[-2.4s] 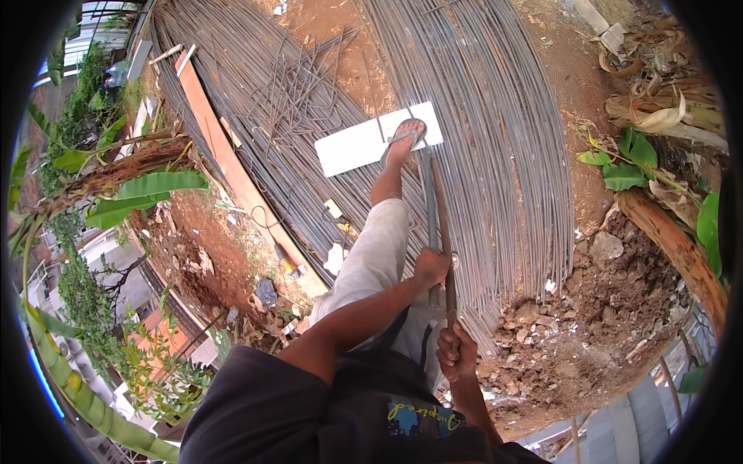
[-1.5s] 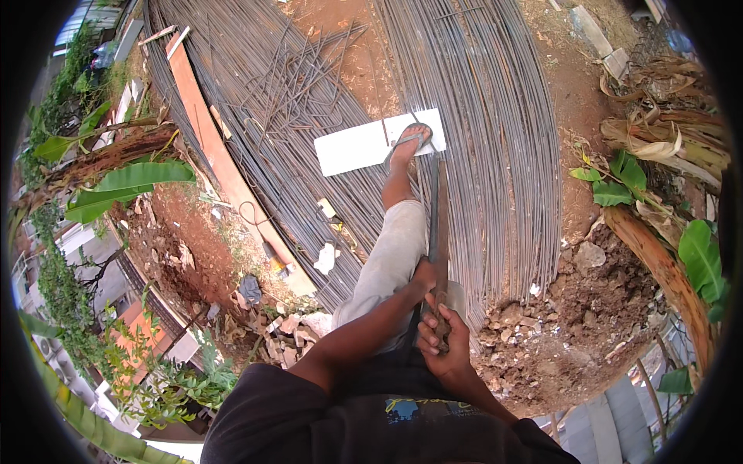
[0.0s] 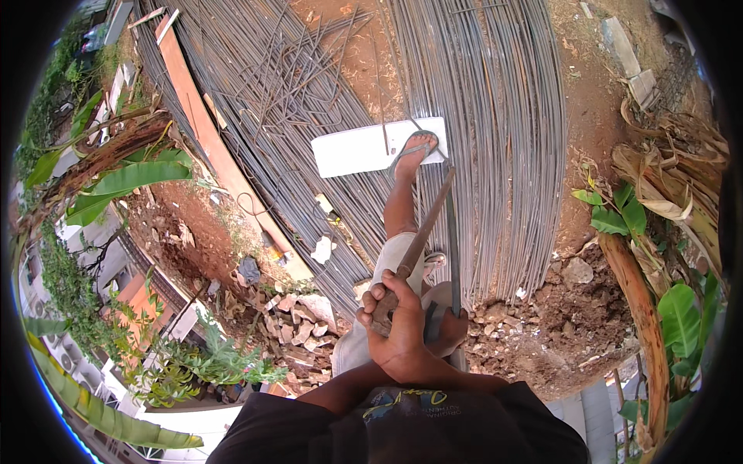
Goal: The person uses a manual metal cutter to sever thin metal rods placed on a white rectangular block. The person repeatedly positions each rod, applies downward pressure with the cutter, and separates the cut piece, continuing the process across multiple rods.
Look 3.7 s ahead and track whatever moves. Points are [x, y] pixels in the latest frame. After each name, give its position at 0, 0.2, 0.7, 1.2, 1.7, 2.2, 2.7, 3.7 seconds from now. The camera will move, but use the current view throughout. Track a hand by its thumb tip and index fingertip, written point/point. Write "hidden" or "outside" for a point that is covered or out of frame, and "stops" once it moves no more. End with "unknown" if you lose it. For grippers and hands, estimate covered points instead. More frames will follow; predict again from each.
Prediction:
gray metal bending bar: [454, 249] [456, 242] [453, 258] [444, 249] [427, 252] [425, 255] [414, 270] [414, 247]
rusty brown bending bar: [418, 246] [442, 280] [418, 298] [398, 304] [436, 302] [406, 310] [460, 297] [454, 300]
short thin steel rod: [424, 131] [431, 151] [411, 187] [390, 188] [398, 195] [399, 193] [405, 197] [414, 199]
left hand: [461, 302]/[466, 311] [466, 295]/[471, 302] [468, 286]/[474, 293] [468, 286]/[467, 288] [445, 287]/[444, 289] [444, 280]/[448, 286] [427, 284]/[425, 296] [421, 254]/[417, 261]
right hand: [390, 273]/[388, 272] [426, 305]/[419, 298] [427, 304]/[429, 291] [413, 294]/[399, 283] [474, 308]/[464, 303] [427, 319]/[411, 314] [498, 321]/[485, 321] [481, 330]/[468, 327]

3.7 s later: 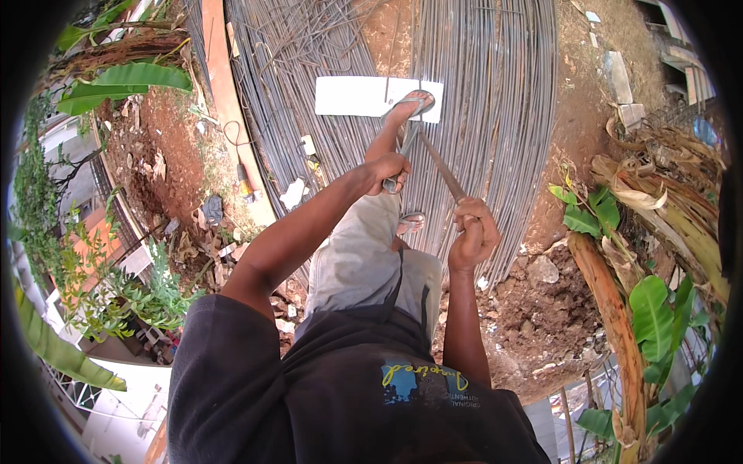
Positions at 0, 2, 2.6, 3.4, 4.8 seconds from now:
gray metal bending bar: [403, 157] [413, 195] [414, 198] [408, 243] [398, 206]
rusty brown bending bar: [447, 176] hidden [418, 326] [434, 292] [406, 202]
short thin steel rod: [419, 95] hidden [373, 155] [373, 155] [435, 84]
left hand: [408, 166]/[404, 171] [410, 258]/[401, 242] [424, 197]/[420, 203] [425, 263]/[428, 262] [452, 93]/[442, 97]
right hand: [472, 218]/[457, 212] [402, 13]/[393, 21] [471, 379]/[448, 374] [473, 303]/[464, 299] [371, 235]/[368, 233]

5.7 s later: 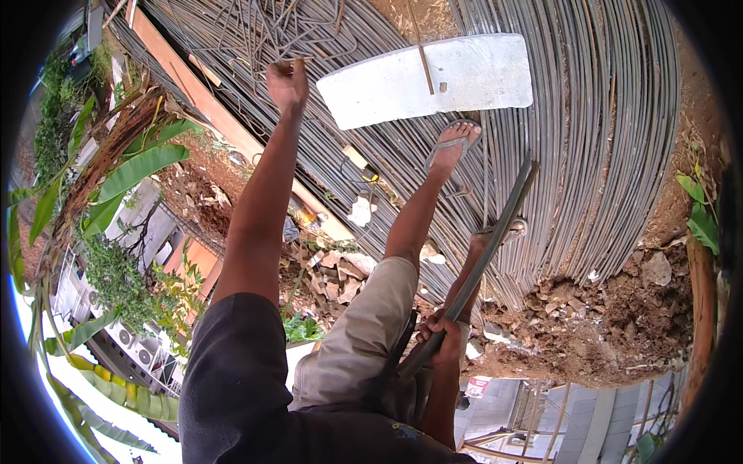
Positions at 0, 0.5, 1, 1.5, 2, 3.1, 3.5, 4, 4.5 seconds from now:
gray metal bending bar: [482, 261] [492, 265] [499, 287] [504, 294] [499, 284] [453, 330] [483, 296] [487, 298] [481, 319]
rusty brown bending bar: [495, 249] [508, 248] [510, 276] [515, 279] [510, 274] [493, 308] [493, 313] [498, 310] [495, 291]
short rusty steel rod: [416, 32] [449, 20] [474, 75] [463, 70] [477, 89] [489, 104] stops
left hand: [304, 58]/[288, 68] [470, 72]/[466, 74] [489, 134]/[487, 130] [476, 108]/[476, 107] [493, 122]/[487, 117] [497, 325]/[486, 321] [513, 292]/[494, 292] [506, 299]/[502, 300] [504, 309]/[502, 314]
right hand: [436, 327]/[437, 320] [450, 336]/[448, 323] [469, 343]/[466, 340] [480, 342]/[478, 339] [468, 341]/[469, 336] [479, 323]/[470, 322] [481, 318]/[477, 319] [481, 325]/[479, 323] [481, 334]/[475, 337]

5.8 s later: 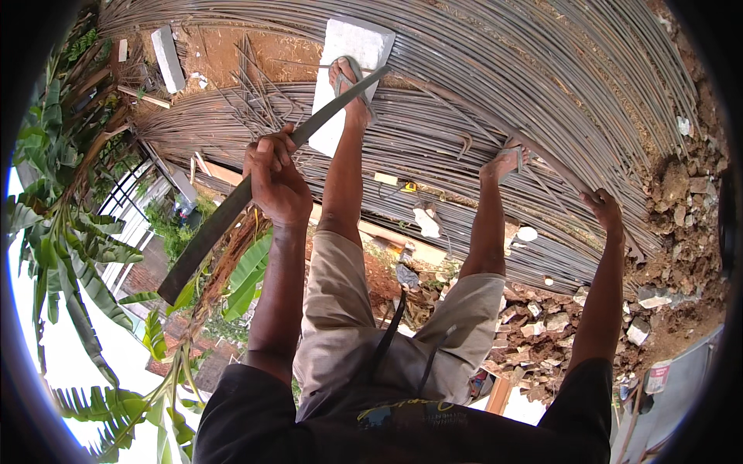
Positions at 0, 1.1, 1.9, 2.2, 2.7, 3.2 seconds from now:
gray metal bending bar: [296, 139] [261, 167] [268, 151] [311, 150] [377, 198] [379, 195]
rusty brown bending bar: [536, 148] [502, 111] [500, 121] [502, 124] [498, 126] [501, 133]
left hand: [263, 148]/[271, 167] [200, 207]/[220, 197] [219, 167]/[237, 164] [277, 167]/[300, 168] [385, 233]/[381, 168] [372, 242]/[388, 269]
right hand: [582, 197]/[595, 200] [568, 154]/[577, 149] [561, 165]/[570, 161] [563, 169]/[572, 171] [558, 162]/[568, 176] [556, 174]/[569, 189]

